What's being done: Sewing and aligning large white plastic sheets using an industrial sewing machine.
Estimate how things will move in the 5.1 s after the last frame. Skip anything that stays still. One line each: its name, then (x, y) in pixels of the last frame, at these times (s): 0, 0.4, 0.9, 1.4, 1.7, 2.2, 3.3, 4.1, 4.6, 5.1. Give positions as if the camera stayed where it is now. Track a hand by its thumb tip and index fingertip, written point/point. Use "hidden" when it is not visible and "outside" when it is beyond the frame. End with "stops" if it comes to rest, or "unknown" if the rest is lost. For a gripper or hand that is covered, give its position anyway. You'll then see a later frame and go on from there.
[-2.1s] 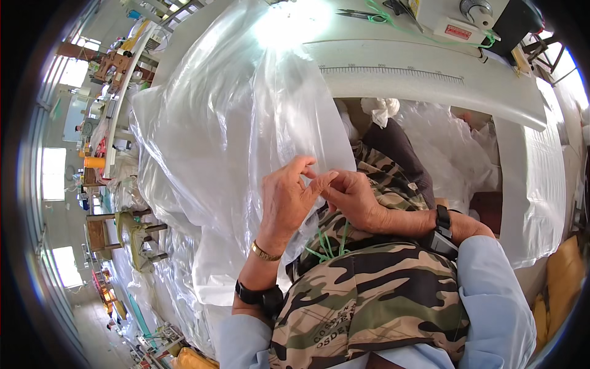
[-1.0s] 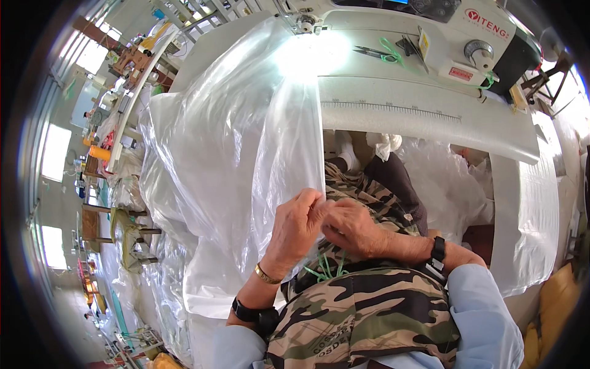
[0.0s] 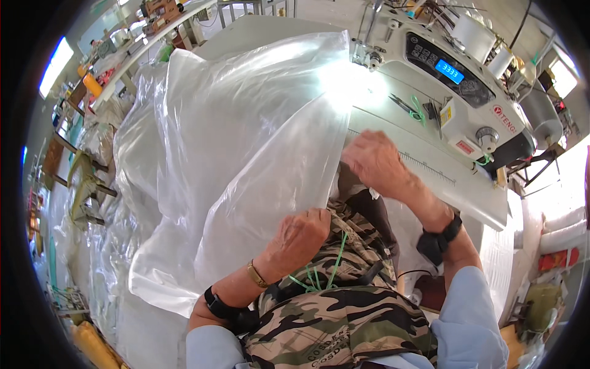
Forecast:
white woven bag with translucent plastic liner: (238, 161) (234, 167) (241, 159) (257, 139) (266, 120) (265, 104) (253, 130) (245, 134) (269, 136) (273, 145)
left hand: (312, 228)/(315, 223) (311, 229)/(315, 225) (308, 230)/(317, 212) (307, 222)/(320, 206) (305, 204)/(314, 193) (326, 132)/(329, 133) (278, 98)/(275, 82) unknown
right hand: (347, 170)/(347, 165) (316, 116)/(305, 108) (350, 112)/(349, 111) (344, 105)/(348, 97) (336, 112)/(346, 105) (328, 119)/(339, 98) (298, 186)/(294, 175) (284, 180)/(285, 173) (329, 183)/(314, 179) (337, 216)/(326, 215)

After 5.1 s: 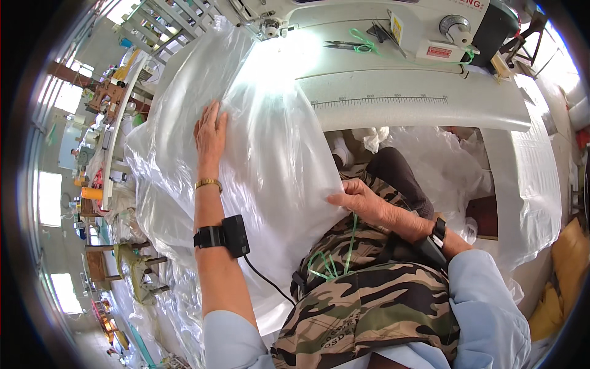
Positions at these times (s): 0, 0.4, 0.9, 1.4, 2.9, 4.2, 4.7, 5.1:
white woven bag with translucent plastic liner: (240, 161) (233, 165) (228, 181) (236, 171) (227, 178) (214, 139) (201, 136) (199, 133)
left hand: (224, 111)/(214, 100) (285, 163)/(276, 161) (274, 187)/(275, 195) (261, 190)/(255, 199) (298, 191)/(295, 180) (293, 172)/(295, 163) (275, 106)/(275, 101) (277, 83)/(275, 82)
right hand: (328, 197)/(319, 201) (324, 185)/(317, 186) (326, 174)/(334, 144) (302, 202)/(307, 210) (315, 200)/(316, 195) (280, 96)/(285, 80) (282, 98)/(281, 78) (288, 85)/(286, 78)

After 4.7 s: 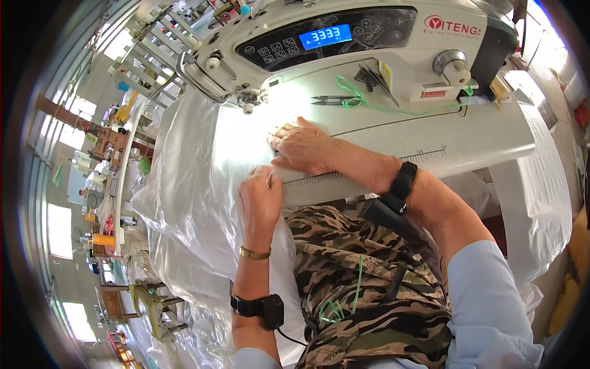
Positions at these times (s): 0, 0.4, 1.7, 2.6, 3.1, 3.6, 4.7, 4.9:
white woven bag with translucent plastic liner: (203, 212) (200, 207) (190, 202) (193, 201) (196, 238) (228, 257) (206, 315) (207, 341)
thread snips with green string: (333, 101) (333, 101) (308, 110) (264, 125) (310, 116) (330, 115) stops
left hand: (270, 176)/(270, 169) (270, 147)/(268, 146) (242, 147)/(241, 145) (246, 147)/(247, 146) (249, 142)/(249, 145) (267, 301)/(251, 294) outside/(200, 364) outside/(200, 367)
right hand: (276, 165)/(273, 141) (281, 150)/(278, 141) (313, 121)/(312, 115) (271, 135)/(274, 131) (316, 121)/(314, 103) (244, 170)/(240, 157) (192, 210)/(204, 167) (181, 313)/(163, 314)

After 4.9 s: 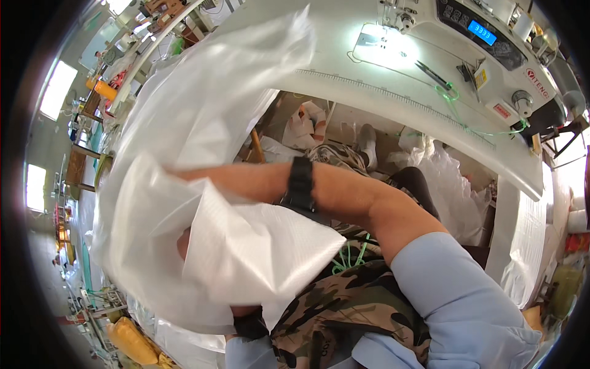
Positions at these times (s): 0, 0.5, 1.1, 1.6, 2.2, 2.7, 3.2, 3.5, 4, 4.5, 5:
white woven bag with translucent plastic liner: (194, 217) (165, 231) (169, 248) (255, 234) (179, 231) (135, 232) (143, 234) (235, 211) (227, 213) (182, 225) (249, 195)
left hand: (183, 280)/(165, 251) (79, 281)/(69, 271) (52, 208)/(42, 199) (209, 206)/(192, 180) (63, 276)/(68, 281) unknown
right hand: (175, 171)/(154, 161) (215, 161)/(219, 175) (283, 263)/(288, 259) (212, 155)/(215, 165) (278, 86)/(272, 88) (268, 205)/(253, 169) (257, 176)/(253, 165) (195, 105)/(224, 111) (251, 160)/(286, 138) (294, 162)/(296, 154) (361, 186)/(358, 182)

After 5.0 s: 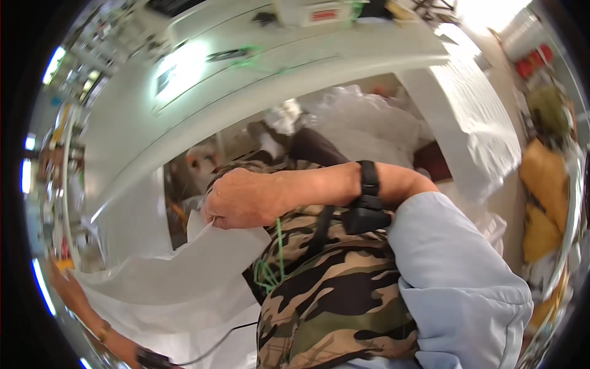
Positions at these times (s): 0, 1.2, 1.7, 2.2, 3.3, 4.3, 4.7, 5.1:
white woven bag with translucent plastic liner: (175, 291) (208, 208) (208, 210) (206, 215) (203, 219) (205, 222) (199, 222) (198, 223)
white woven plastic sheet: (466, 120) (466, 120) (463, 113) (464, 110) stops
left hand: (64, 281)/(52, 268) (290, 196)/(284, 195) (299, 195)/(289, 195) (297, 197)/(291, 196) (302, 197)/(295, 198) stops
right hand: (215, 230)/(216, 226) (436, 156)/(456, 136) (449, 175)/(456, 164) (472, 160)/(472, 167) (465, 174)/(479, 163) (467, 167)/(469, 162) (465, 168)/(466, 166) (470, 165)/(470, 164)

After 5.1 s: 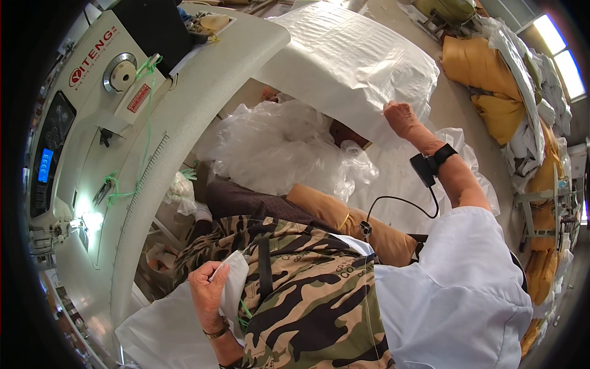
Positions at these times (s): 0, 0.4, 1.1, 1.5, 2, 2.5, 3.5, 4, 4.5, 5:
white woven bag with translucent plastic liner: (169, 330) (169, 331) (171, 329) (171, 331) (171, 333) (174, 331) (179, 342) (169, 330) (174, 337) (173, 338)
white woven plastic sheet: (352, 66) (349, 65) (348, 67) (348, 64) (346, 71) (348, 79) (347, 79) (347, 79) (353, 63) (353, 65)
left hand: (227, 266)/(226, 269) (227, 264)/(225, 270) (230, 262)/(228, 267) (230, 264)/(228, 270) (231, 267)/(229, 274) (232, 265)/(229, 271) (237, 269)/(234, 273) (229, 271)/(228, 278) stops
right hand: (393, 115)/(392, 114) (396, 94)/(394, 93) (381, 112)/(381, 101) (376, 109)/(379, 109) (352, 128)/(352, 134) (350, 147)/(353, 150) (282, 137)/(281, 114) (302, 120)/(295, 103) (347, 94)/(346, 92) (328, 105)/(341, 105)

